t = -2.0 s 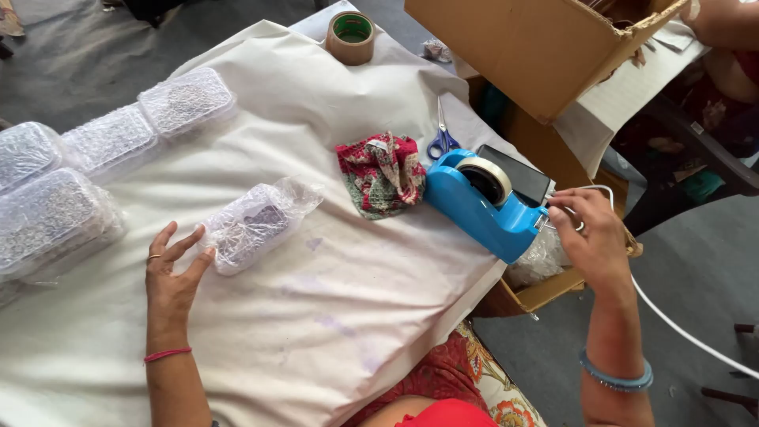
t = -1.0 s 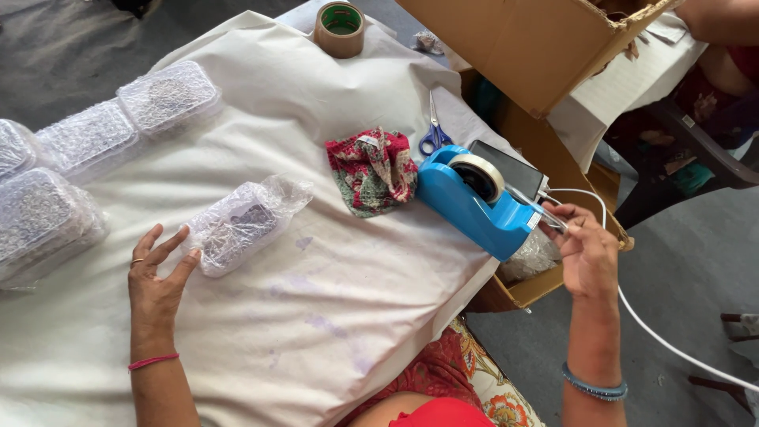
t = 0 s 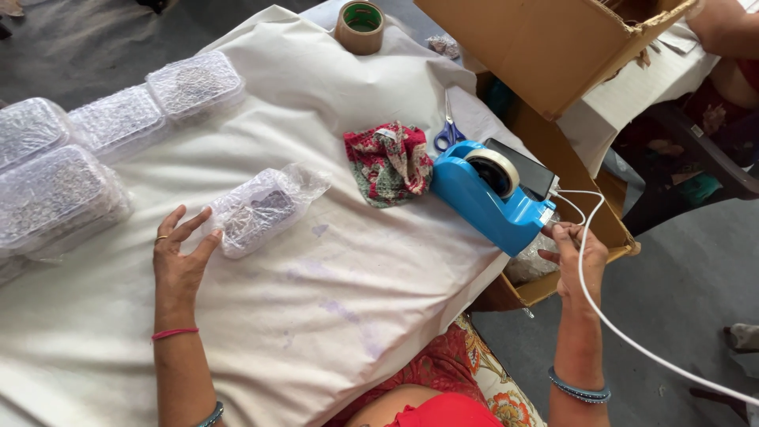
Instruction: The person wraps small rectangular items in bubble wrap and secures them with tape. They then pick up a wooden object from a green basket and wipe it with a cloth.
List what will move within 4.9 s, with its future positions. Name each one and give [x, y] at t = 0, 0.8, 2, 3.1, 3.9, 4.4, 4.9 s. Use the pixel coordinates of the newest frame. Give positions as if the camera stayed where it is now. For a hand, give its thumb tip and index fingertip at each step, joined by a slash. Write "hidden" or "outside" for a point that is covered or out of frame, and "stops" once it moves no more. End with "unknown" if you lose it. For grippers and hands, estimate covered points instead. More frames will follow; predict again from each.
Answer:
small bubble-wrapped plastic box: [256, 212] [258, 207] [254, 222] [243, 225] [239, 230] [242, 231] [245, 231]
left hand: [221, 234]/[207, 209] [222, 232]/[206, 209] [235, 233]/[218, 213] [221, 243]/[209, 238] stops
right hand: [558, 227]/[555, 227] [540, 254]/[536, 256] [216, 257]/[202, 233] [234, 259]/[222, 226] [225, 210]/[223, 195] [218, 210]/[221, 201] [228, 222]/[226, 209]

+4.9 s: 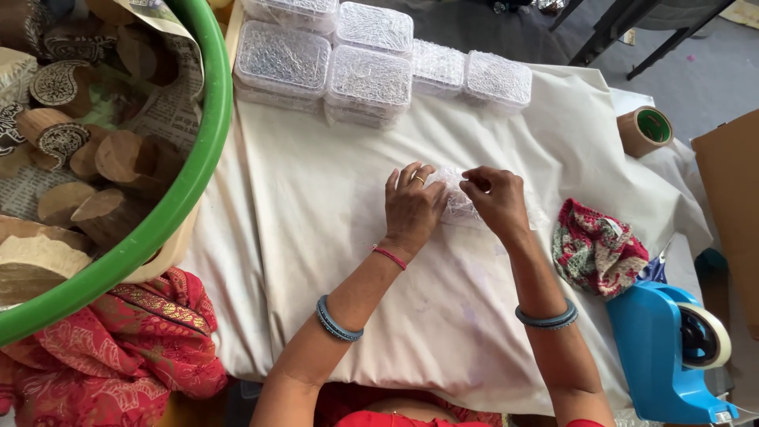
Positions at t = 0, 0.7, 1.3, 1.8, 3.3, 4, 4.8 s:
small bubble-wrapped plastic box: [466, 199] [466, 200] [466, 199] [473, 201] [471, 200] [485, 202] [482, 198]
left hand: [446, 195]/[441, 187] [447, 195]/[441, 184] [447, 193]/[444, 186] [442, 191]/[443, 185] [446, 193]/[446, 187] [483, 218]/[467, 161] [458, 206]/[464, 184]
right hand: [463, 183]/[465, 173] [461, 176]/[463, 175] [475, 177]/[474, 171] [491, 172]/[494, 169] [454, 187]/[474, 178] [531, 230]/[558, 202] [483, 218]/[500, 184]

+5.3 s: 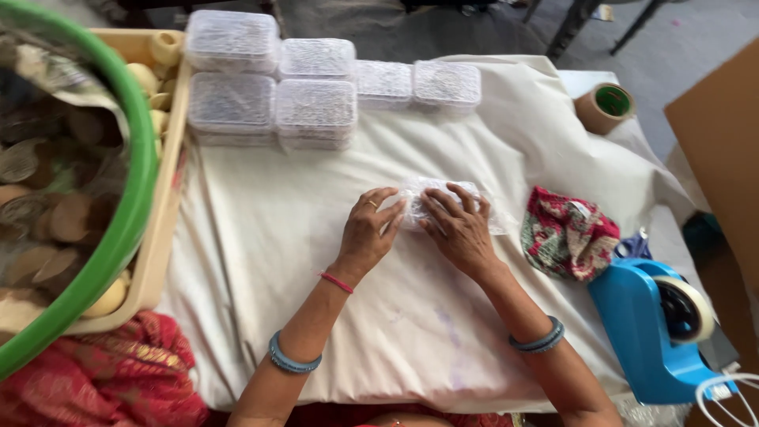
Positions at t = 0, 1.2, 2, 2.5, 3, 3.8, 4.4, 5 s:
small bubble-wrapped plastic box: [439, 205] [430, 204] [424, 202] [428, 201] [430, 201] [425, 200] stops
left hand: [397, 216]/[401, 201] [402, 233]/[404, 205] [398, 230]/[401, 205] stops
right hand: [420, 224]/[424, 196] [750, 345]/[753, 339] [722, 356]/[716, 360] [755, 407]/[743, 403] [718, 396]/[709, 390] [674, 411]/[665, 415] [426, 223]/[418, 200] [410, 211]/[403, 189]

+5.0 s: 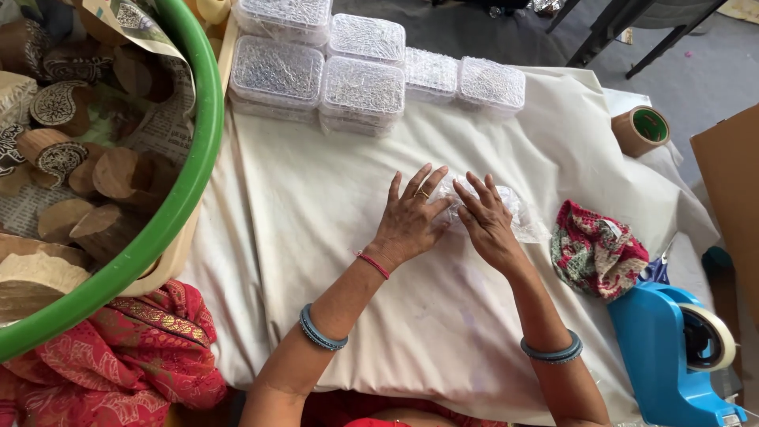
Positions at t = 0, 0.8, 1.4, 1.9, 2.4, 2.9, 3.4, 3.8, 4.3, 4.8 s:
small bubble-wrapped plastic box: [472, 204] [469, 204] [472, 205] [470, 202] [473, 203] [480, 207] [477, 207] [458, 196] [439, 194] [440, 194]
left hand: [448, 222]/[450, 201] [446, 224]/[450, 199] [448, 225]/[450, 200] [449, 224]/[456, 184] [449, 223]/[454, 193] [451, 229]/[458, 193] [462, 241]/[473, 172] [468, 236]/[468, 164] [466, 226]/[473, 190] [470, 224]/[476, 193]
right hand: [460, 210]/[453, 186] [480, 213]/[468, 195] [473, 203]/[479, 189] [475, 195]/[474, 192] [495, 212]/[481, 200] [532, 206]/[546, 186] [495, 237]/[510, 205] [514, 220]/[528, 198] [502, 204]/[511, 194] [486, 189]/[486, 186]

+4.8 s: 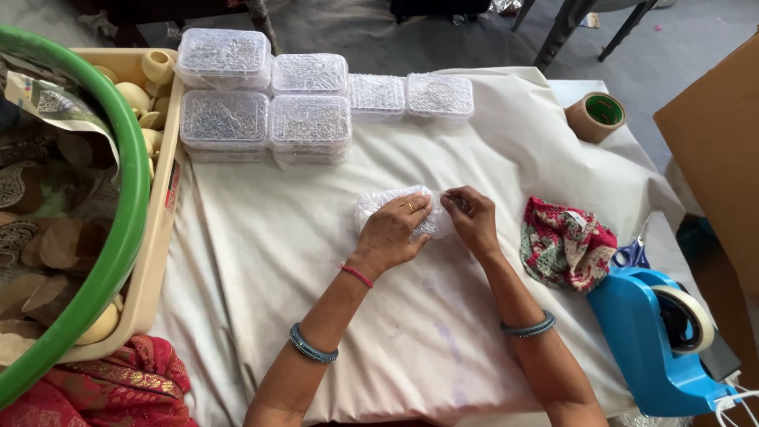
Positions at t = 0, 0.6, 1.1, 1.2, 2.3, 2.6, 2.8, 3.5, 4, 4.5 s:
left hand: [429, 238]/[430, 207] [428, 241]/[438, 186] [426, 222]/[428, 200] [425, 221]/[428, 201] [411, 225]/[420, 187] [410, 220]/[422, 201] [411, 218]/[417, 206] [422, 242]/[419, 218] [418, 244]/[416, 214] [414, 241]/[414, 219]
right hand: [443, 201]/[444, 197] [442, 204]/[439, 195] [456, 213]/[449, 197] [452, 222]/[444, 201] [430, 207]/[435, 206] [424, 223]/[420, 211] [431, 222]/[427, 212] [423, 217]/[424, 206] [414, 223]/[411, 209] [421, 228]/[413, 210]

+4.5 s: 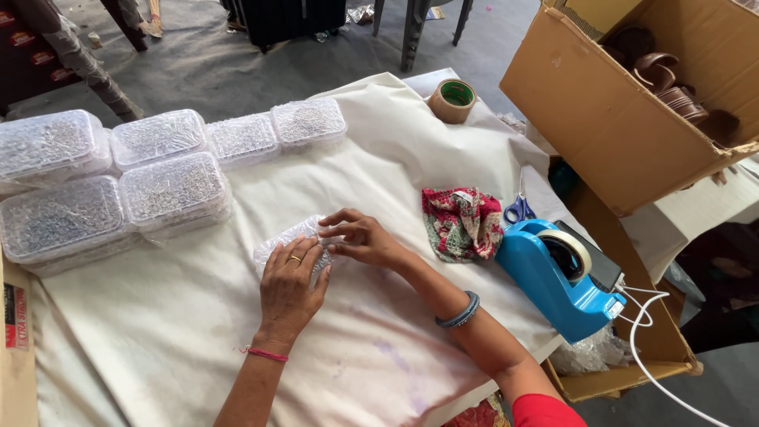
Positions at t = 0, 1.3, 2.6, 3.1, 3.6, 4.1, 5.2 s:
right hand: [330, 253]/[318, 238] [339, 242]/[334, 234] [334, 241]/[324, 225] [336, 241]/[331, 222] [518, 304]/[513, 296] [607, 290]/[604, 285] [637, 299]/[626, 301]

